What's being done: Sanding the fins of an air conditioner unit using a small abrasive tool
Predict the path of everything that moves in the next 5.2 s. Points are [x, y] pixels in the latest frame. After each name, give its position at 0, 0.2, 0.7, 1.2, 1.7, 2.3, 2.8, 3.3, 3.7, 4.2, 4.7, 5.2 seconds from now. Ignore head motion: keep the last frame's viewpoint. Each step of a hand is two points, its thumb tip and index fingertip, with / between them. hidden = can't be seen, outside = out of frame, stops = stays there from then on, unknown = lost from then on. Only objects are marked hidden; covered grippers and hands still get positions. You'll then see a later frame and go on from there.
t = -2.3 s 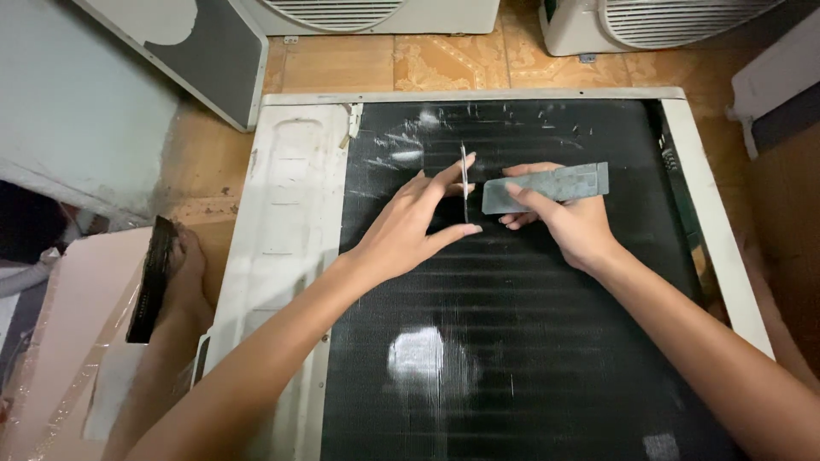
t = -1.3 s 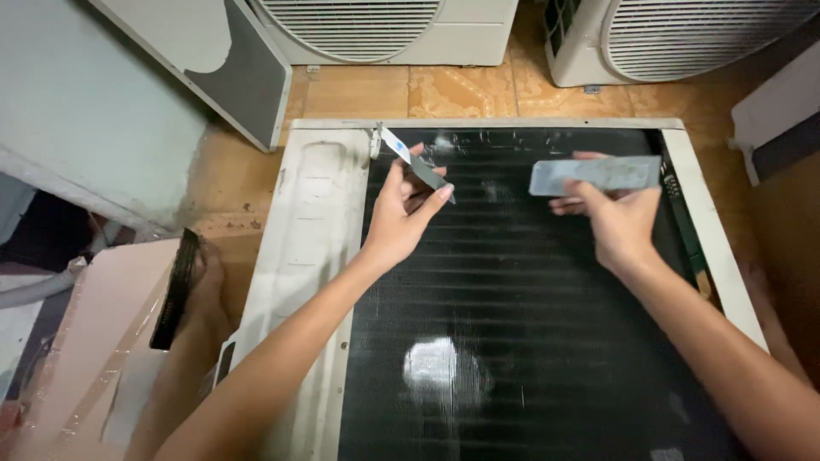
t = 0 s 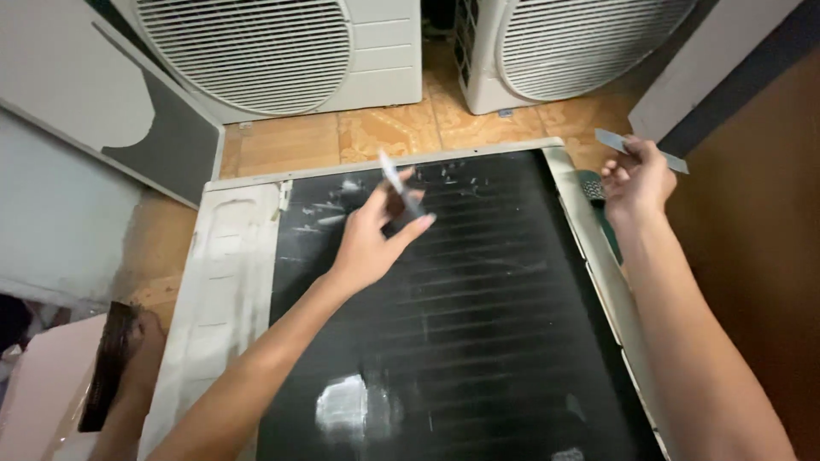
thin metal blade with white end: [402, 190] [461, 144] [490, 149] [483, 147] [492, 150] [492, 151] [495, 147] [496, 146] [499, 142] [502, 142] [506, 140] [499, 145]
flat gray abrasive strip: [641, 151] [637, 157] [617, 157] [611, 156] [574, 152] [549, 159] [544, 161] [541, 159] [541, 160] [539, 162] [542, 159] [557, 150]
left hand: [426, 227]/[409, 171] [485, 176]/[465, 134] [513, 185]/[496, 140] [504, 179]/[489, 137] [505, 178]/[493, 147] [508, 179]/[496, 147] [509, 179]/[498, 149] [508, 181]/[498, 152] [513, 180]/[501, 152] [515, 180]/[501, 149] [517, 180]/[504, 150] [515, 176]/[497, 141]
right hand: [636, 145]/[631, 140] [629, 149]/[629, 146] [607, 155]/[613, 161] [601, 155]/[608, 163] [564, 151]/[560, 153] [527, 155]/[539, 177] [529, 159]/[532, 175] [528, 162]/[537, 180] [528, 162]/[526, 170] [527, 164]/[528, 172] [527, 162]/[526, 172] [548, 149]/[559, 155]

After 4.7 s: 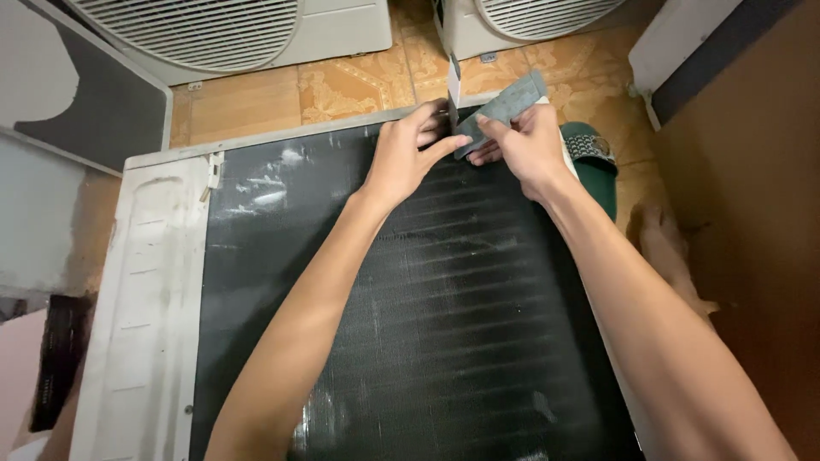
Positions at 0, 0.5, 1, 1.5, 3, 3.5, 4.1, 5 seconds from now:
thin metal blade with white end: [454, 92] [444, 98] [438, 93] [433, 95] [445, 99] [446, 97] [427, 85] [422, 100]
flat gray abrasive strip: [500, 113] [522, 100] [517, 107] [506, 111] [497, 114] [503, 103] [530, 109] [525, 112]
left hand: [468, 141]/[454, 104] [464, 136]/[443, 94] [461, 136]/[442, 98] [460, 133]/[441, 95] [465, 139]/[447, 106] [462, 144]/[447, 107] [454, 125]/[433, 93] [449, 129]/[431, 93]
right hand: [482, 117]/[482, 129] [509, 99]/[526, 105] [502, 103]/[514, 115] [490, 111]/[496, 126] [481, 116]/[477, 129] [486, 110]/[479, 120] [516, 111]/[520, 125] [507, 114]/[509, 141]

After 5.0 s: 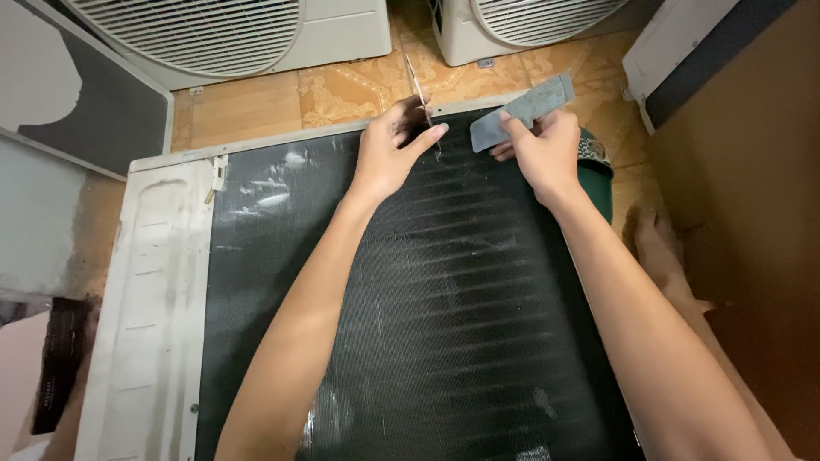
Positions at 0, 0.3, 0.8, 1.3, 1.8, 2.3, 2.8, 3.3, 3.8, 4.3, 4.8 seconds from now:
thin metal blade with white end: [420, 100] [421, 100] [420, 107] [424, 111] [423, 112] [428, 110] [428, 113] [432, 113] [427, 116] [428, 108] [426, 106]
flat gray abrasive strip: [521, 113] [521, 112] [523, 111] [521, 111] [522, 111] [521, 112] [519, 112] [516, 112] [515, 111] [490, 119] [483, 117]
left hand: [447, 130]/[429, 94] [447, 132]/[430, 95] [445, 133]/[426, 94] [448, 135]/[431, 96] [447, 137]/[433, 100] [447, 142]/[432, 105] [450, 145]/[434, 112] [451, 146]/[437, 113] [446, 149]/[435, 114] [444, 144]/[435, 108] [444, 143]/[435, 109]
right hand: [504, 115]/[506, 142] [503, 114]/[506, 139] [499, 112]/[503, 143] [501, 118]/[504, 139] [506, 115]/[508, 132] [505, 114]/[505, 134] [504, 113]/[504, 134] [499, 115]/[502, 136] [496, 112]/[498, 139] [472, 122]/[475, 136] [461, 123]/[471, 145]

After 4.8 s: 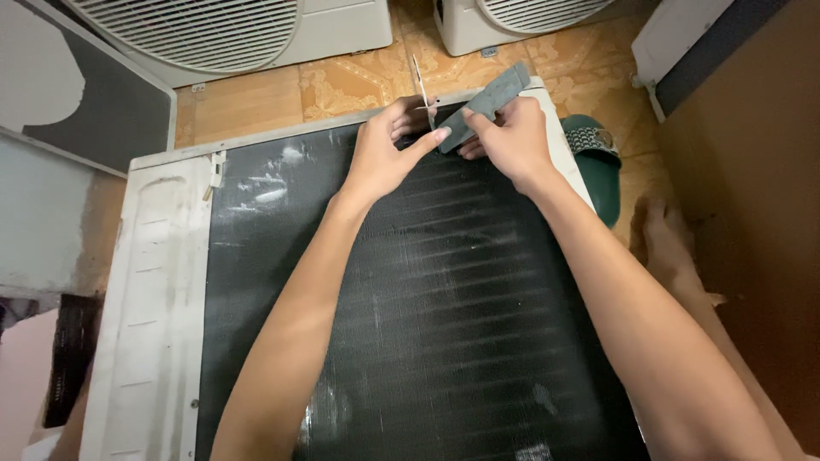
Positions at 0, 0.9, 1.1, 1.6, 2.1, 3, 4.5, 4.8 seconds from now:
thin metal blade with white end: [424, 97] [428, 93] [435, 91] [413, 80] [416, 94] [418, 99] [425, 96] [429, 95]
flat gray abrasive strip: [483, 108] [478, 103] [475, 94] [510, 76] [495, 99] stops
left hand: [443, 135]/[434, 100] [443, 135]/[432, 101] [450, 136]/[437, 102] [438, 122]/[424, 82] [442, 125]/[423, 87] [442, 121]/[424, 93] [451, 124]/[432, 95] [453, 122]/[431, 90]
right hand: [461, 115]/[471, 137] [466, 111]/[460, 134] [459, 112]/[455, 131] [493, 79]/[487, 95] [484, 101]/[488, 115] stops

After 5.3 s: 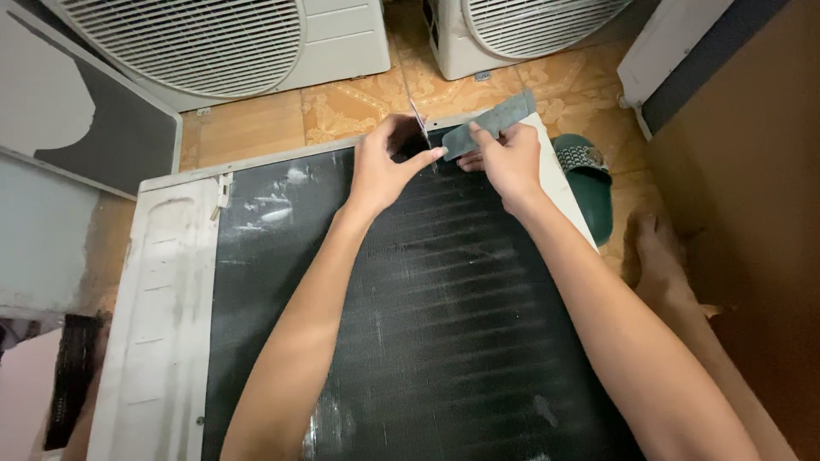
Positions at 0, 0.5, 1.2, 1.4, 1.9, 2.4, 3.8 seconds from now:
right hand: [478, 124]/[481, 137] [478, 123]/[482, 137] [478, 122]/[484, 137] [478, 124]/[483, 139] [461, 135]/[464, 151] [460, 136]/[458, 152] [483, 123]/[487, 136]

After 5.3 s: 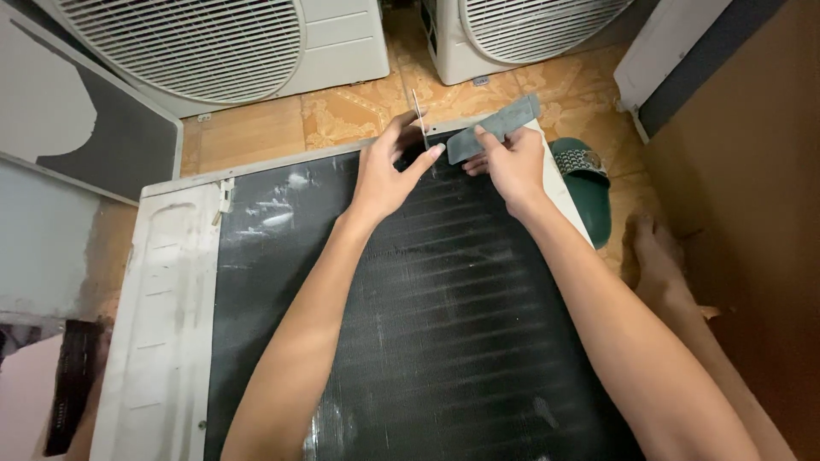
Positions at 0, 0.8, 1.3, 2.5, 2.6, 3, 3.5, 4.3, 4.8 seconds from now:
flat gray abrasive strip: [493, 129] [477, 137] [473, 136] [481, 118] [487, 125] [488, 131] [480, 135] [491, 133] [488, 133]
right hand: [483, 127]/[486, 140] [447, 141]/[462, 168] [452, 141]/[465, 172] [471, 120]/[477, 135] [476, 129]/[476, 142] [475, 128]/[477, 148] [463, 138]/[470, 162] [480, 129]/[486, 145] [476, 130]/[487, 145]

